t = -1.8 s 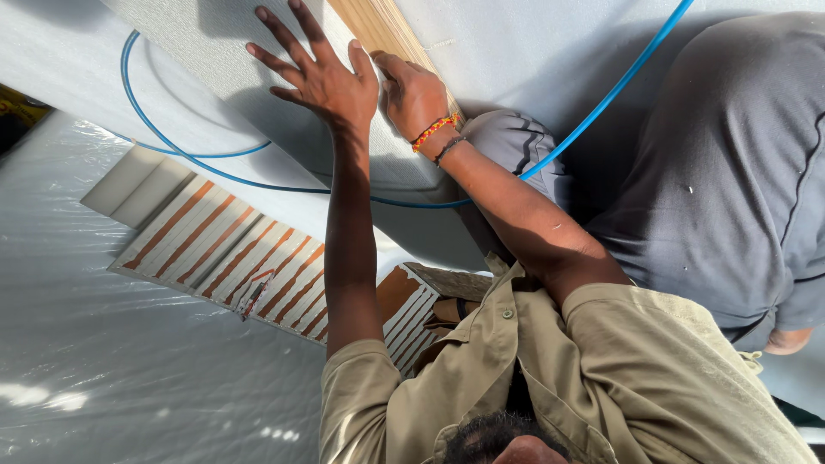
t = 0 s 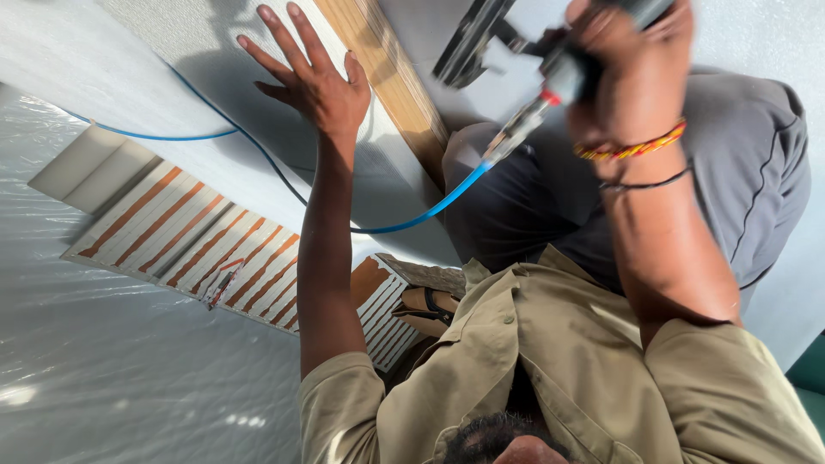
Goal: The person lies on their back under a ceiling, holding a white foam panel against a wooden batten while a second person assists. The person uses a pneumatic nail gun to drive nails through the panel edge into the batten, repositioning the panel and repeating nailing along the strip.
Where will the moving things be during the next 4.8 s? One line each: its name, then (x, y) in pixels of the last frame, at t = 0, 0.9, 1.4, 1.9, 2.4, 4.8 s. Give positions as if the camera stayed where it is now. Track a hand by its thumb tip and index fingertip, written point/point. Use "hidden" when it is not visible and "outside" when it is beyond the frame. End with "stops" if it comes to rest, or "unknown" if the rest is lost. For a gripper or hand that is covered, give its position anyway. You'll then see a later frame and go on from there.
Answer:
grey and red pneumatic nail gun with blue hose: (567, 39) (358, 28) (351, 20) (379, 59) (372, 71) hidden
white fabric-covered panel with wooden frame: (284, 77) (224, 7) (224, 2) (237, 17) (235, 20) (332, 109)
left hand: (350, 51)/(293, 10) (358, 72)/(302, 33) (360, 75)/(304, 36) (365, 80)/(308, 50) (372, 95)/(307, 58) (346, 15)/(323, 10)
right hand: (551, 15)/(572, 5) (376, 80)/(374, 101) (372, 73)/(366, 93) (399, 98)/(389, 107) (394, 106)/(385, 116) (417, 86)/(423, 82)

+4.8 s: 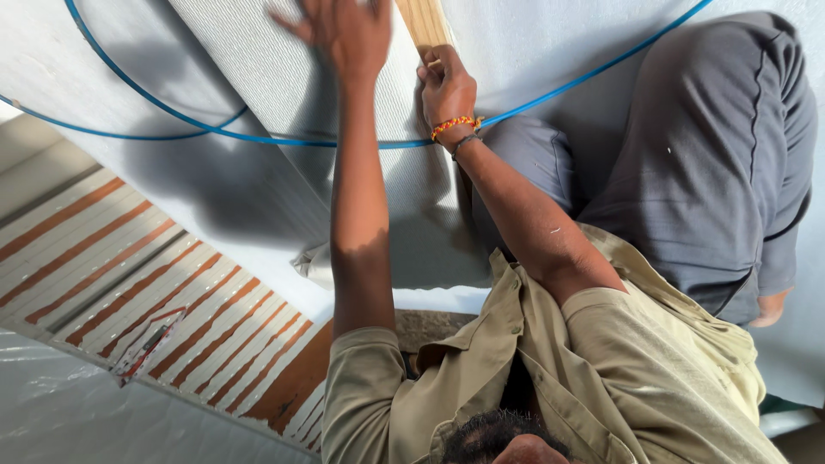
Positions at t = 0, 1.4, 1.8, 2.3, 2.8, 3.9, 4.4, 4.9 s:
white fabric-covered panel with wooden frame: (329, 97) (349, 105) (343, 107) (362, 111) (365, 113) (379, 118) (377, 107) (366, 112)
left hand: (353, 4)/(327, 5) (344, 40)/(297, 10) (383, 44)/(346, 11) (231, 80)/(244, 60) (432, 51)/outside (357, 117)/(295, 123) (260, 101)/(282, 87) (318, 56)/(277, 36)
right hand: (424, 68)/(431, 62) (430, 74)/(417, 54) (421, 64)/(413, 45) (437, 49)/(429, 30) (440, 42)/(435, 22) (448, 31)/(438, 12) (453, 34)/(442, 13) (432, 69)/(425, 49)

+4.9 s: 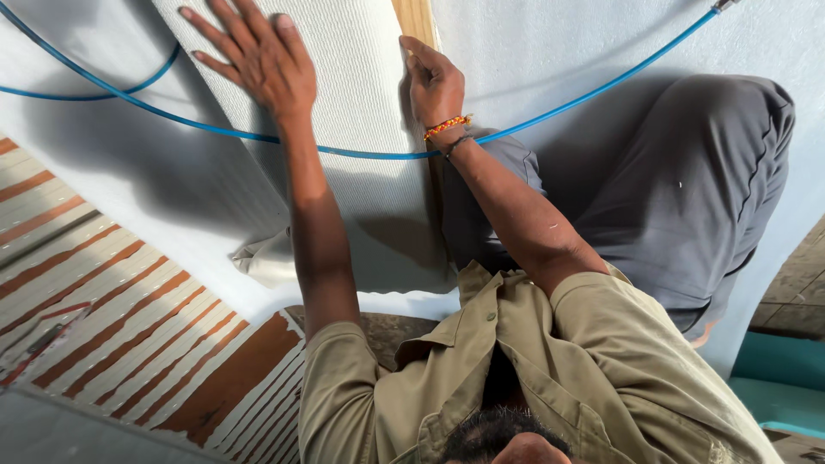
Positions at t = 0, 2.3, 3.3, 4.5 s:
grey and red pneumatic nail gun with blue hose: hidden outside (447, 91) (447, 45)
white fabric-covered panel with wooden frame: (335, 97) (314, 81) outside outside
left hand: (285, 25)/outside (370, 65)/(339, 6) (408, 64)/(364, 10) (408, 57)/outside
right hand: (413, 60)/(407, 38) outside (469, 70)/(442, 90) (470, 18)/(438, 51)

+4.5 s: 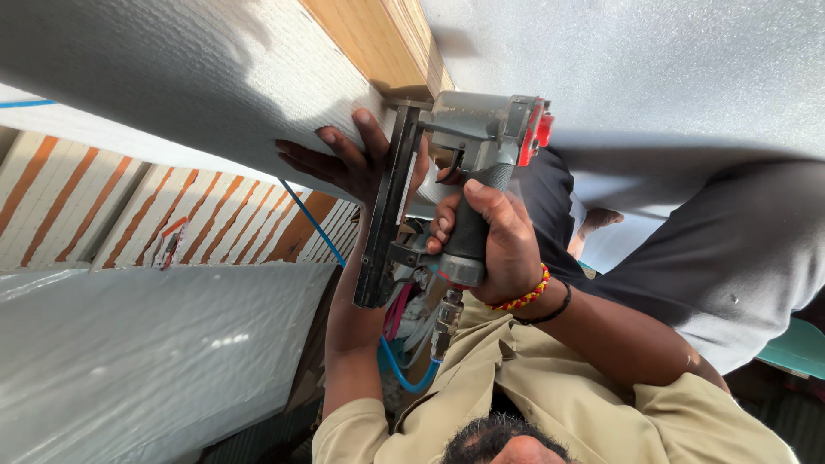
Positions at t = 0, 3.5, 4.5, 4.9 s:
white fabric-covered panel with wooden frame: (239, 77) (386, 194) (367, 122) (374, 138)
left hand: (416, 125)/(361, 117) (403, 194)/(361, 191) (331, 182)/(336, 156) (292, 161)/(312, 122)
right hand: (477, 181)/(445, 175) (440, 158)/(443, 149) (442, 139)/(444, 134) (459, 127)/(457, 122)

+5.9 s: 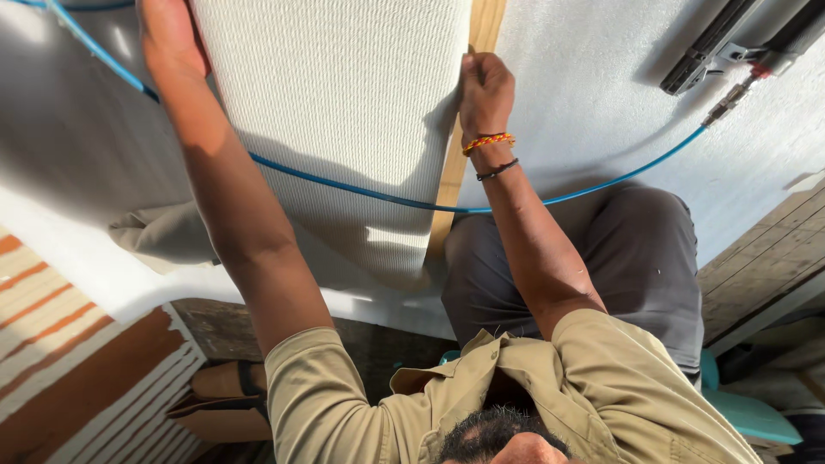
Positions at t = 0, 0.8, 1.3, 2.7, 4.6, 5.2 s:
grey and red pneumatic nail gun with blue hose: (745, 45) (745, 45) (745, 45) (745, 45) (815, 9) (597, 31)
white fabric-covered panel with wooden frame: (342, 110) (342, 66) (345, 59) outside outside outside
left hand: outside outside (438, 42)/(430, 1) (415, 55)/outside (427, 66)/outside (443, 56)/outside
right hand: (469, 53)/(461, 66) (454, 69)/(458, 52) (456, 65)/(460, 43) (424, 99)/(433, 91) (758, 74)/(776, 58) (570, 75)/(527, 89)

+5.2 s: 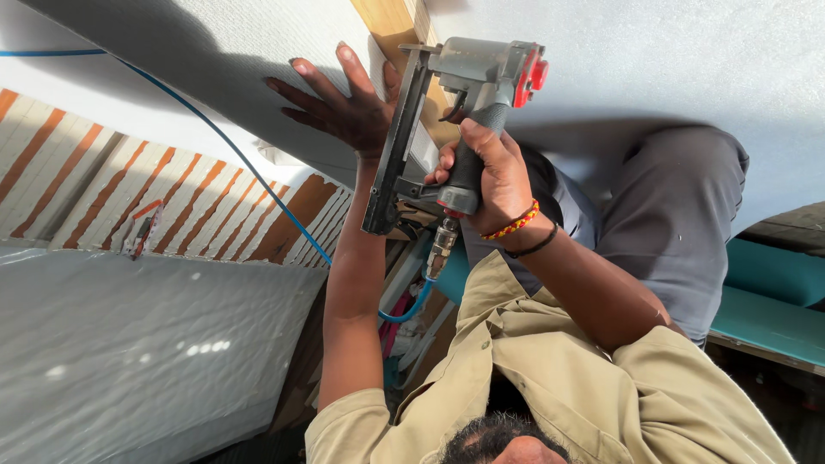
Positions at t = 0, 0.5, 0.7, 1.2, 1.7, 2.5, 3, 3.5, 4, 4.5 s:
grey and red pneumatic nail gun with blue hose: (454, 122) (437, 123) (432, 120) (451, 119) (422, 104) (741, 67) (673, 129) stops
white fabric-covered panel with wooden frame: (258, 58) (256, 60) (254, 61) (252, 52) (249, 50) (326, 111) (324, 114) (331, 96) (307, 65) (316, 67)
left hand: (388, 57)/(341, 48) (397, 49)/(344, 48) (407, 62)/(348, 52) (391, 51)/(342, 44) (389, 62)/(341, 46) (377, 45)/(337, 31) unknown
right hand: (474, 121)/(451, 116) (450, 112)/(431, 118) (448, 108)/(431, 117) (468, 110)/(444, 112) (441, 88)/(432, 103) (811, 81)/(820, 70) (409, 77)/(416, 63) (422, 49)/(430, 45) (412, 82)/(422, 76) (421, 79)/(430, 74)

